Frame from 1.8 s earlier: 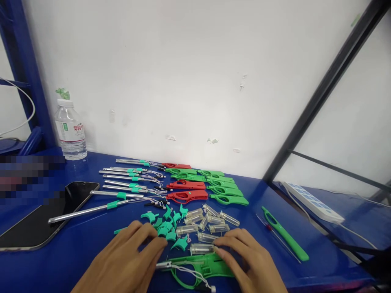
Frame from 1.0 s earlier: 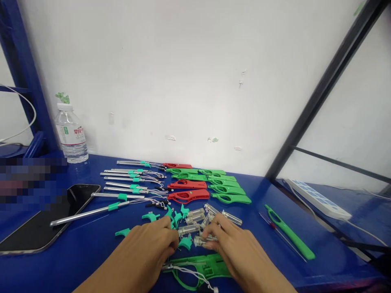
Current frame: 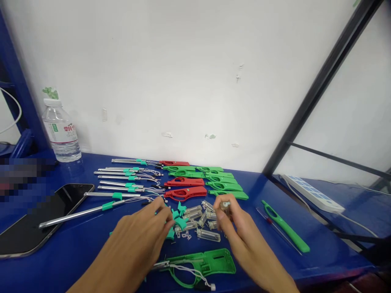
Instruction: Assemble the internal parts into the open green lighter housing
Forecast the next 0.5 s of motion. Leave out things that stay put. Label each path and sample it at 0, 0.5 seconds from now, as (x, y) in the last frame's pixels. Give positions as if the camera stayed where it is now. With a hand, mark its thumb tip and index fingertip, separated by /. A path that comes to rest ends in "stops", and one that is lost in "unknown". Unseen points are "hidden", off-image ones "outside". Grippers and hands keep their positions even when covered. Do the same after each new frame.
clear plastic gas tank: (225, 208) (203, 232)
left hand: (161, 219)/(165, 227) (155, 216)/(156, 224)
right hand: (216, 206)/(212, 219) (192, 238)/(190, 240)

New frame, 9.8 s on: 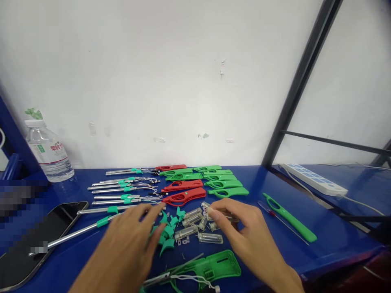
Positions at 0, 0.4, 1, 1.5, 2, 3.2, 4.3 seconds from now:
clear plastic gas tank: (221, 215) (218, 215) (221, 214) (223, 214) (227, 237) (220, 241) (220, 242)
left hand: (154, 223)/(163, 206) (97, 204)/(88, 193) (159, 231)/(168, 209) (186, 257)/(194, 256) (188, 251)/(197, 263) (191, 245)/(197, 258) (193, 245)/(200, 260)
right hand: (208, 205)/(207, 222) (207, 210)/(205, 225) (211, 208)/(208, 218) (211, 205)/(210, 221) (212, 249)/(213, 242) (194, 238)/(213, 262) (193, 236)/(223, 262)

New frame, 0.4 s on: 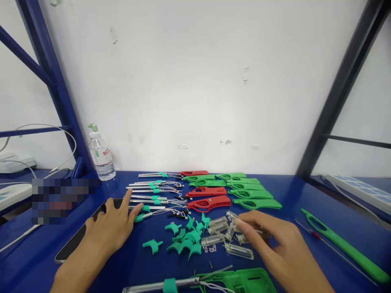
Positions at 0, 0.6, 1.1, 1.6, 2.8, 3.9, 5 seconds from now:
clear plastic gas tank: (247, 225) (250, 225) (254, 226) (257, 251) (251, 255) stops
left hand: (133, 202)/(126, 191) (186, 233)/(193, 213) (213, 265)/(221, 266) (214, 259)/(224, 273) (218, 253)/(225, 268) (220, 253)/(228, 271) (216, 254)/(223, 263)
right hand: (235, 219)/(233, 234) (240, 217)/(235, 228) (240, 214)/(239, 231) (241, 261)/(242, 254) (222, 246)/(243, 276) (221, 243)/(255, 279) (224, 255)/(243, 278)

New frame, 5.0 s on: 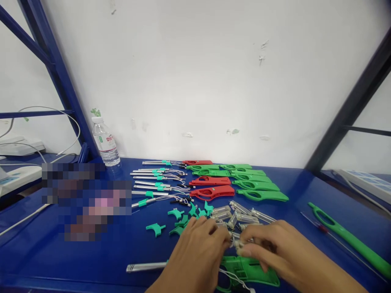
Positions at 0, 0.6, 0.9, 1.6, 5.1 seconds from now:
clear plastic gas tank: (253, 243) (252, 243) (254, 245) (253, 242) (256, 268)
right hand: (227, 241)/(244, 263) (230, 241)/(233, 253) (233, 245)/(243, 261) (232, 237)/(245, 263) (253, 280)/(243, 271)

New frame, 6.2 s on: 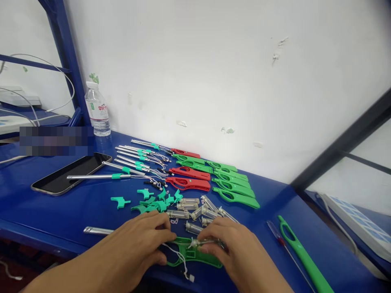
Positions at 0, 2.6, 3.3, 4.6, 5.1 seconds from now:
clear plastic gas tank: (206, 243) (198, 246) (198, 247) hidden hidden
teal plastic trigger: hidden (170, 240) (178, 248) hidden (180, 251)
left hand: (167, 246)/(178, 246) (155, 230)/(166, 243) (164, 240)/(168, 252) unknown
right hand: (203, 246)/(192, 246) (201, 253)/(193, 258) (200, 248)/(193, 256) (204, 248)/(195, 262) (205, 250)/(195, 263)

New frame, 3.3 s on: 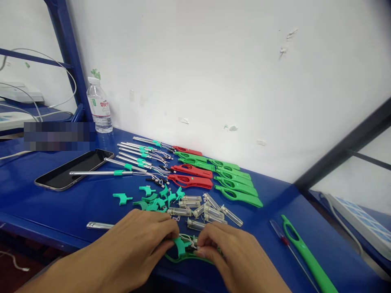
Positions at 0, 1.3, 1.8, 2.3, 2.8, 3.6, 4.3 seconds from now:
clear plastic gas tank: (200, 244) hidden hidden (199, 244) (205, 246) stops
metal nozzle tube with wires: (107, 226) hidden (109, 226) (109, 225) (110, 225) (119, 216) (122, 212)

